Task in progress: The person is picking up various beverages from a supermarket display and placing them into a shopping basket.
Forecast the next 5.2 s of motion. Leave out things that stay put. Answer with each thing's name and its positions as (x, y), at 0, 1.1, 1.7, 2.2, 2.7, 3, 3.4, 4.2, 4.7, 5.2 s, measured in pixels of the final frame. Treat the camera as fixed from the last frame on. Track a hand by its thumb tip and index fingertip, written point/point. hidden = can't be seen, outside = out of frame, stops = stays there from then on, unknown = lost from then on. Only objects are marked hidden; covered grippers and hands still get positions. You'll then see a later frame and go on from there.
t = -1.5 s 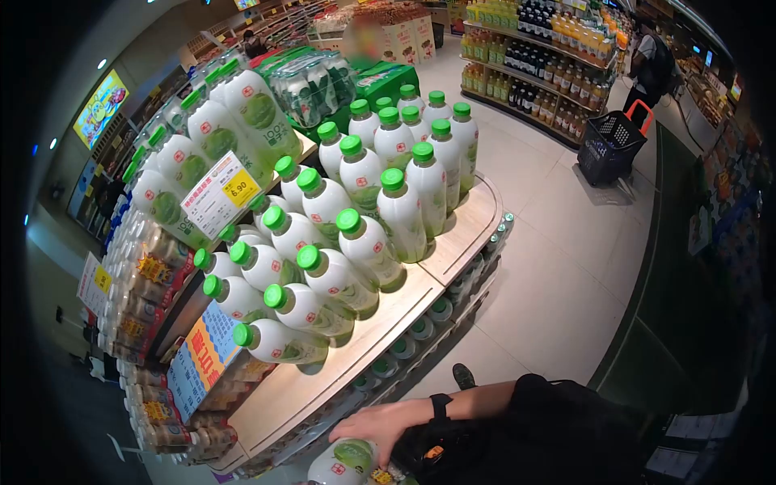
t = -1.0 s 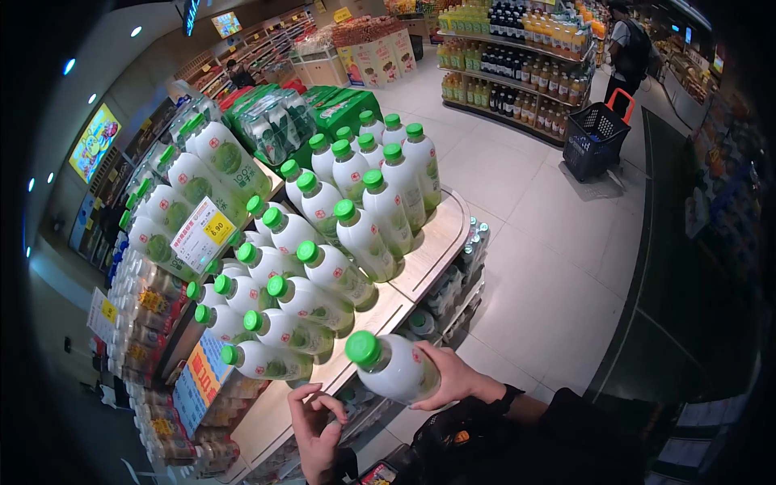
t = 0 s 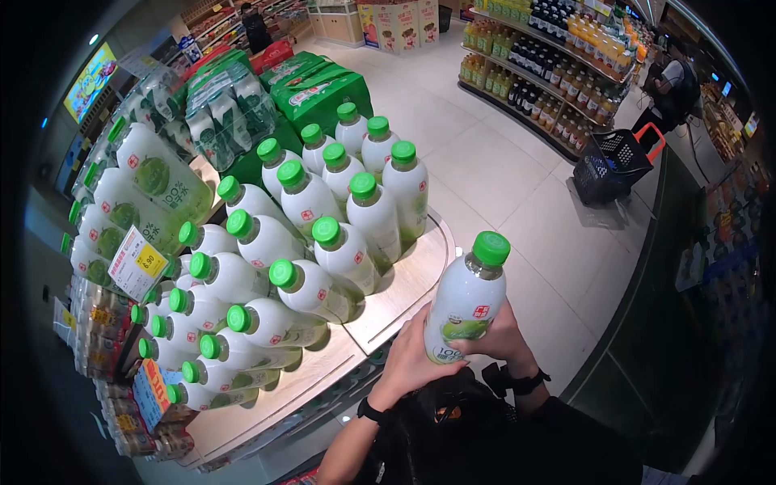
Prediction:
white coconut water bottle with green cap: (466, 303) (440, 214) (442, 233) (452, 237) (478, 243) stops
left hand: (462, 362)/(431, 299) (442, 273)/(410, 251) (447, 277)/(409, 254) (450, 285)/(411, 262) (406, 367)/(387, 339) (342, 471)/(328, 464) outside outside outside outside
right hand: (452, 350)/(454, 287) (434, 244)/(440, 187) (468, 226)/(441, 222) (464, 230)/(450, 223) (473, 234)/(460, 227) (509, 259)/(494, 244) (444, 329)/(464, 308) (296, 471)/(299, 468) (287, 478)/(290, 477) outside/(283, 480)

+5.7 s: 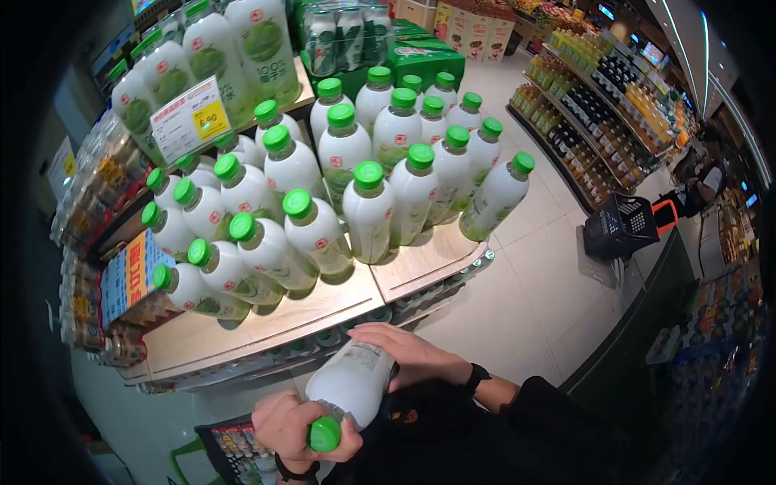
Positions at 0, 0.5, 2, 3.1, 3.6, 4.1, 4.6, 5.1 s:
white coconut water bottle with green cap: (349, 387) (468, 232) (453, 199) (474, 250) stops
left hand: (357, 401)/(330, 396) (500, 229)/(491, 189) (488, 241)/(440, 209) (422, 315)/(416, 286) (309, 476)/(309, 472) outside outside outside
right hand: (388, 374)/(368, 330) (456, 263)/(490, 214) (479, 220)/(518, 180) (506, 220)/(497, 193) (532, 247)/(514, 237) (374, 368)/(370, 379) (268, 420)/(274, 425) (252, 423)/(255, 424)

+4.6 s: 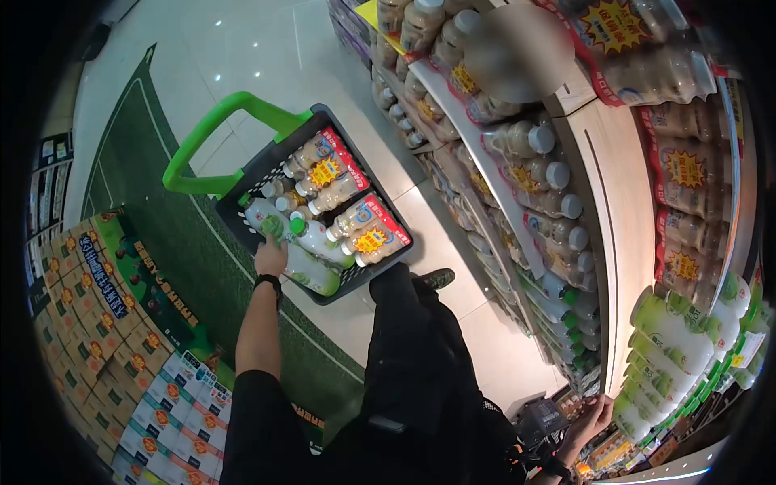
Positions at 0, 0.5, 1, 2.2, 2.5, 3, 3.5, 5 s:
white coconut water bottle with green cap: (304, 268) (332, 299) (606, 435) (653, 441) (659, 427) (660, 400) (656, 390) (631, 417)
left hand: (286, 241)/(271, 236) (334, 317)/(321, 313) (629, 483)/outside (653, 465)/(660, 465) (658, 453)/(671, 448) (643, 424)/(664, 408) (632, 422)/(651, 396) (572, 418)/(577, 397)
right hand: (603, 394)/(595, 398) (605, 389)/(602, 389) (625, 423)/(647, 398) (643, 439)/(657, 435) (648, 427)/(658, 426) (654, 414)/(659, 412) (649, 410)/(649, 408) (625, 413)/(628, 413)

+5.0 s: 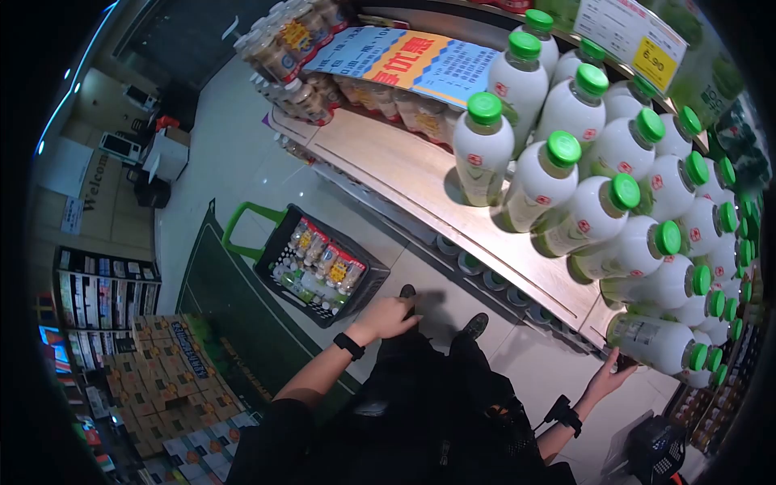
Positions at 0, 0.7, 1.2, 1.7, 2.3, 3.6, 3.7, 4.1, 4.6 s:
white coconut water bottle with green cap: (321, 287) (321, 287) (322, 285) (317, 288) (280, 238) (659, 315) (656, 315) (640, 286) (644, 277)
left hand: (418, 317)/(419, 295) (303, 277)/(295, 274) (304, 269)/(300, 267) (306, 285)/(299, 282) (260, 237)/(252, 227) (690, 345)/(708, 325) (676, 347)/(704, 321) (620, 312)/(638, 273) (602, 317)/(622, 272)
right hand: (617, 345)/(633, 346) (425, 310)/(438, 304) (385, 313)/(398, 306) (389, 295)/(400, 288) (406, 260)/(410, 247) (630, 316)/(674, 310) (630, 316)/(673, 310) (621, 296)/(664, 293) (625, 310)/(645, 307)

